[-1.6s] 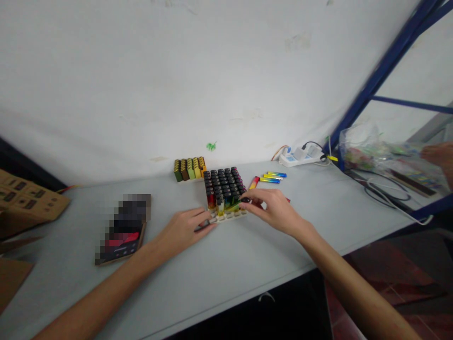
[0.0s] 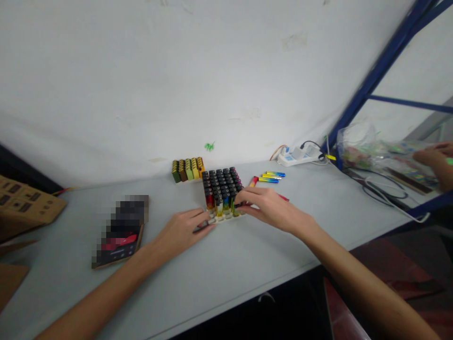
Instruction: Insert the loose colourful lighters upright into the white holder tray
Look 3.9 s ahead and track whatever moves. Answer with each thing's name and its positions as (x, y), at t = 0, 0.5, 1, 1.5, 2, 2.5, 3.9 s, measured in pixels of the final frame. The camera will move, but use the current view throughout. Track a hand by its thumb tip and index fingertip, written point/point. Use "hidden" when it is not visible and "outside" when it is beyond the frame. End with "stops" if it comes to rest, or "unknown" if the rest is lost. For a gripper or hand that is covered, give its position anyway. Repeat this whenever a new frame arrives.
blue and yellow lighter: (269, 180) (269, 180) (269, 180) (274, 171) (262, 189) (246, 207) (226, 203)
right hand: (239, 209)/(237, 210) (239, 209)/(235, 209) (275, 182)/(272, 179) (276, 178)/(276, 176) (261, 182)/(258, 186) (242, 193)/(245, 216) (223, 207)/(226, 203)

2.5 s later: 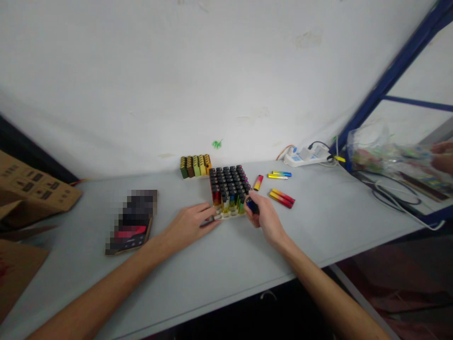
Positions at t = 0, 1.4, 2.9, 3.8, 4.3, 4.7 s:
blue and yellow lighter: (252, 204) (233, 200) stops
blue and yellow lighter: (282, 174) (282, 174) (278, 176) (268, 190) (257, 199) (255, 195)
right hand: (249, 190)/(251, 214) (229, 204)/(232, 200) (282, 179)/(282, 179) (266, 178)/(262, 195) (246, 198)/(256, 209) (246, 197)/(243, 198)

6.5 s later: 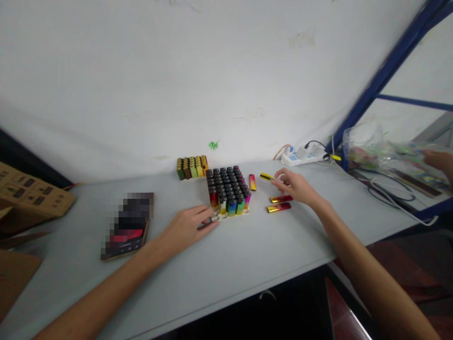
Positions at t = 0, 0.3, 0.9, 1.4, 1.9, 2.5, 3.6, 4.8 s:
silver and yellow lighter: (270, 178) (274, 186) (248, 199) (242, 205) (227, 204) (224, 209) stops
red and yellow lighter: (282, 199) (282, 199) (282, 199) (282, 199) (282, 199) (282, 199) (282, 189) (252, 208)
small dark pen-like tool: (206, 223) (206, 223) (206, 224) (206, 224) (206, 223) (207, 223) (205, 223) (193, 221)
left hand: (216, 221)/(210, 224) (216, 221)/(211, 224) (216, 221)/(212, 223) (217, 222)/(214, 221) (217, 222)/(213, 222) (219, 222)/(215, 222) (215, 221)/(209, 224) (207, 216)/(195, 226)
right hand: (271, 183)/(273, 181) (274, 177)/(271, 183) (243, 186)/(252, 209) (242, 196)/(235, 209) (220, 207)/(230, 206) (219, 213)/(226, 210) (280, 191)/(278, 189) (239, 204)/(250, 220)

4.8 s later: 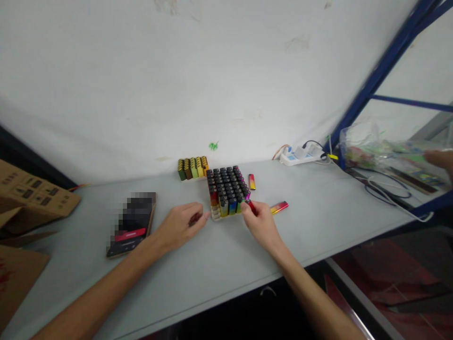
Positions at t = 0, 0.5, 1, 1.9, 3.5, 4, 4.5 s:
red and yellow lighter: (251, 206) (246, 198) (212, 196) (214, 198) (214, 204) stops
red and yellow lighter: (278, 208) (278, 208) (278, 208) (278, 208) (272, 213) (266, 205) (258, 194)
pink-red and yellow lighter: (251, 181) (251, 181) hidden hidden (275, 206) (262, 198) (264, 172)
left hand: (208, 214)/(197, 224) (202, 214)/(189, 225) (210, 220)/(201, 231) (222, 233)/(220, 233) (196, 171)/(204, 172) unknown
right hand: (239, 203)/(249, 218) (244, 198)/(244, 206) (209, 197)/(211, 195) (216, 199)/(216, 198) (274, 209)/(270, 210) (259, 203)/(257, 200) (264, 169)/(254, 172)

